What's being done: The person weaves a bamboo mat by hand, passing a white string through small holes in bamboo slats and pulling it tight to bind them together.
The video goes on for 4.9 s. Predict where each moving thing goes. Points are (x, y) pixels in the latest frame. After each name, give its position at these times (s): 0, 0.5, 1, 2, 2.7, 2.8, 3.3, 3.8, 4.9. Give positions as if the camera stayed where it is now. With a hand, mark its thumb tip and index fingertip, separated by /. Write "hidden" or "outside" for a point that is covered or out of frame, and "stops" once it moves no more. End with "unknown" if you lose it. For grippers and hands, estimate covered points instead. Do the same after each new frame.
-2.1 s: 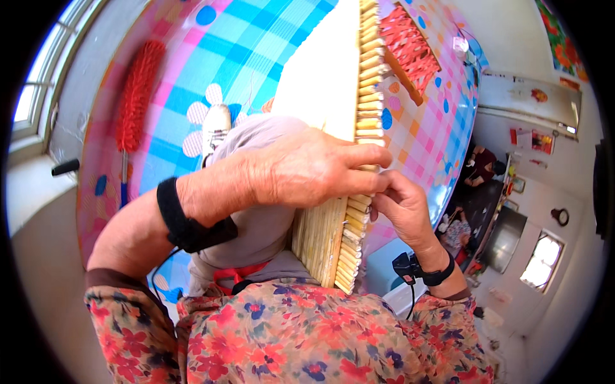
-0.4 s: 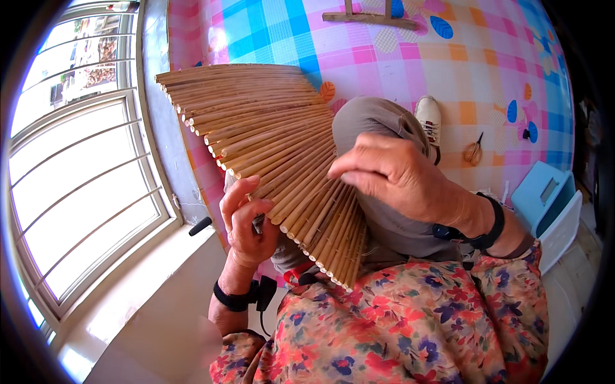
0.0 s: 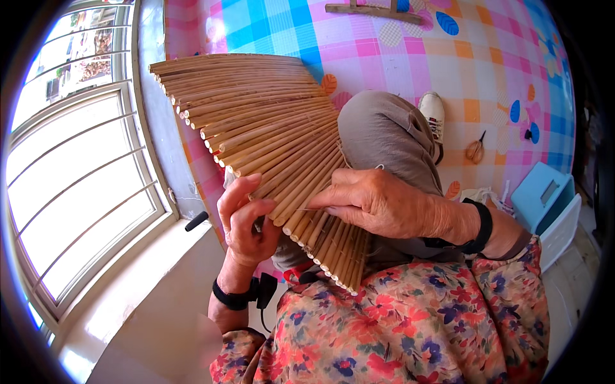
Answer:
bamboo slat mat: (283, 149) (283, 148) (280, 145) (284, 126) (291, 125) (291, 125) (293, 121) (298, 117) (291, 122)
left hand: (269, 209)/(265, 200) (271, 212)/(264, 203) (269, 207)/(276, 198) (322, 146)/(332, 129) (328, 147)/(333, 128) (327, 145)/(335, 127) (330, 145)/(342, 125) (340, 147)/(351, 121) (329, 149)/(346, 135)
right hand: (330, 213)/(315, 206) (329, 212)/(312, 204) (337, 204)/(319, 203) (405, 148)/(389, 142) (395, 146)/(386, 142) (394, 144)/(386, 142) (390, 147)/(379, 142) (420, 142)/(402, 136) (411, 149)/(395, 144)

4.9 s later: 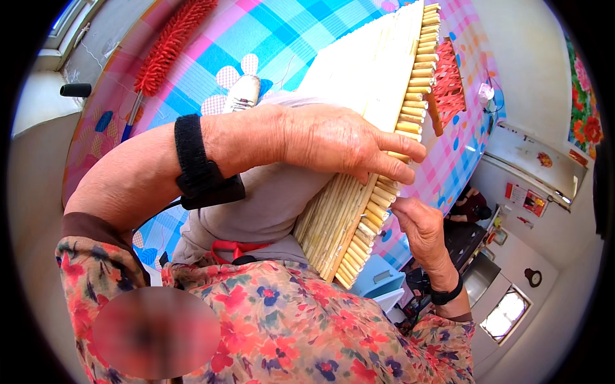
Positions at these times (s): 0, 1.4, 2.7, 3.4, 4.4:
bamboo slat mat: (360, 120) (368, 125) (376, 130) (378, 122) (370, 130)
left hand: (370, 172)/(409, 182) (395, 178)/(423, 189) (389, 184)/(422, 193) (375, 201)/(384, 205) (337, 180)/(365, 195)
right hand: (395, 214)/(389, 203) (405, 213)/(391, 197) (392, 220)/(384, 206) (376, 203)/(371, 188) (397, 212)/(394, 204)

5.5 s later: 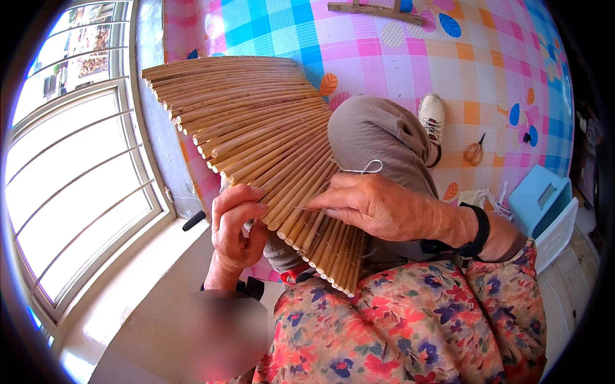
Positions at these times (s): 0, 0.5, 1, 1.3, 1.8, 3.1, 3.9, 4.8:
bamboo slat mat: hidden (273, 149) (277, 151) (274, 147) (274, 150) (266, 154) (262, 155) (287, 142)
white string: (368, 168) (368, 168) (364, 170) (362, 171) (359, 173) (328, 160) hidden hidden
right hand: (330, 216)/(307, 205) (329, 215)/(310, 209) (336, 204)/(332, 202) (338, 195)/(332, 192) (327, 221)/(308, 210) (327, 213)/(310, 207) (368, 164)/(348, 161) (384, 145)/(370, 143)

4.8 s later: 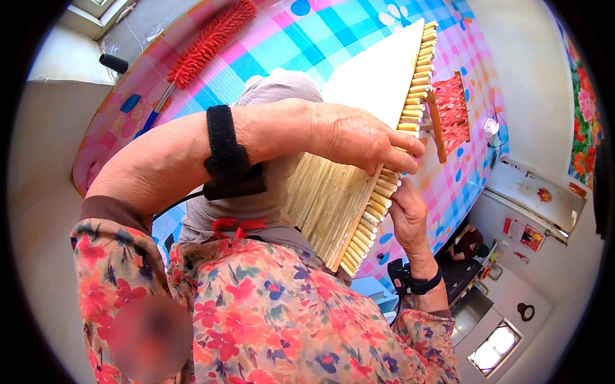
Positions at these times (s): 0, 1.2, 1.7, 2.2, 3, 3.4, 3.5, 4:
bamboo slat mat: (357, 134) (361, 136) (359, 133) (358, 132) (356, 131) (365, 138) (366, 135) (373, 127)
left hand: (375, 168)/(410, 170) (379, 170)/(416, 177) (382, 168)/(415, 173) (379, 171)/(406, 172) (379, 172)/(402, 172) (391, 160)/(426, 163) (389, 170)/(424, 173) (371, 178)/(408, 174)
right hand: (385, 199)/(383, 191) (393, 208)/(393, 199) (398, 216)/(395, 207) (394, 218)/(392, 210) (387, 216)/(384, 202) (395, 218)/(391, 207) (395, 218)/(392, 208) (385, 206)/(381, 201)

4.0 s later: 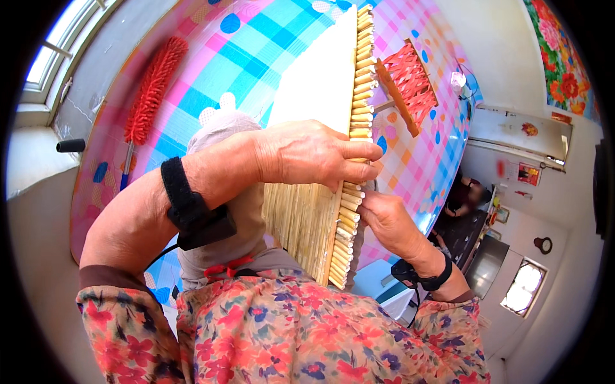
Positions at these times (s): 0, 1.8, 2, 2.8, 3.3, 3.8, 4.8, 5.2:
bamboo slat mat: (322, 139) (401, 139) (406, 137) (406, 151) (381, 162) (354, 213) (321, 155) (318, 150)
left hand: (334, 188)/(368, 174) (281, 187)/(289, 182) (277, 184)/(285, 182) (258, 200)/(262, 198) (298, 189)/(325, 174) (347, 189)/(386, 161) (326, 153)/(330, 147) (332, 150)/(335, 147)
right hand: (357, 207)/(352, 203) (448, 237)/(452, 224) (446, 242)/(453, 227) (453, 227)/(457, 213) (439, 223)/(442, 208) (421, 225)/(424, 205) (366, 199)/(364, 196) (341, 167)/(340, 163)

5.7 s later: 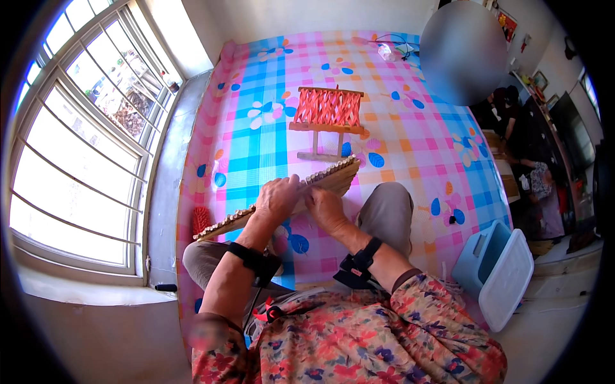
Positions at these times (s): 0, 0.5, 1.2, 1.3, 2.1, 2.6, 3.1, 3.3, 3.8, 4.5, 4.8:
bamboo slat mat: (283, 200) (286, 192) (275, 213) (276, 216) (275, 206) (280, 200) (284, 171) (277, 156) (277, 191) (259, 195) (260, 195)
white string: hidden (364, 222) (381, 242) (381, 241) (379, 239) (380, 246) (328, 195) (349, 186) (364, 179) (353, 153) (369, 147)
left hand: (297, 191)/(292, 185) (286, 194)/(287, 181) (298, 216)/(296, 210) (298, 226)/(298, 218) (296, 206)/(290, 185) (293, 196)/(280, 194) (271, 168)/(260, 163) (255, 149)/(241, 140) (238, 154)/(227, 148) (210, 188)/(206, 180) (218, 195)/(213, 183)
right hand: (305, 195)/(307, 197) (422, 265)/(427, 261) (318, 224)/(316, 223) (326, 240)/(324, 241) (311, 235)/(309, 240) (291, 237)/(294, 243) (373, 228)/(368, 235) (435, 228)/(431, 231) (483, 226)/(480, 225) (521, 173)/(520, 171) (541, 161)/(540, 155)

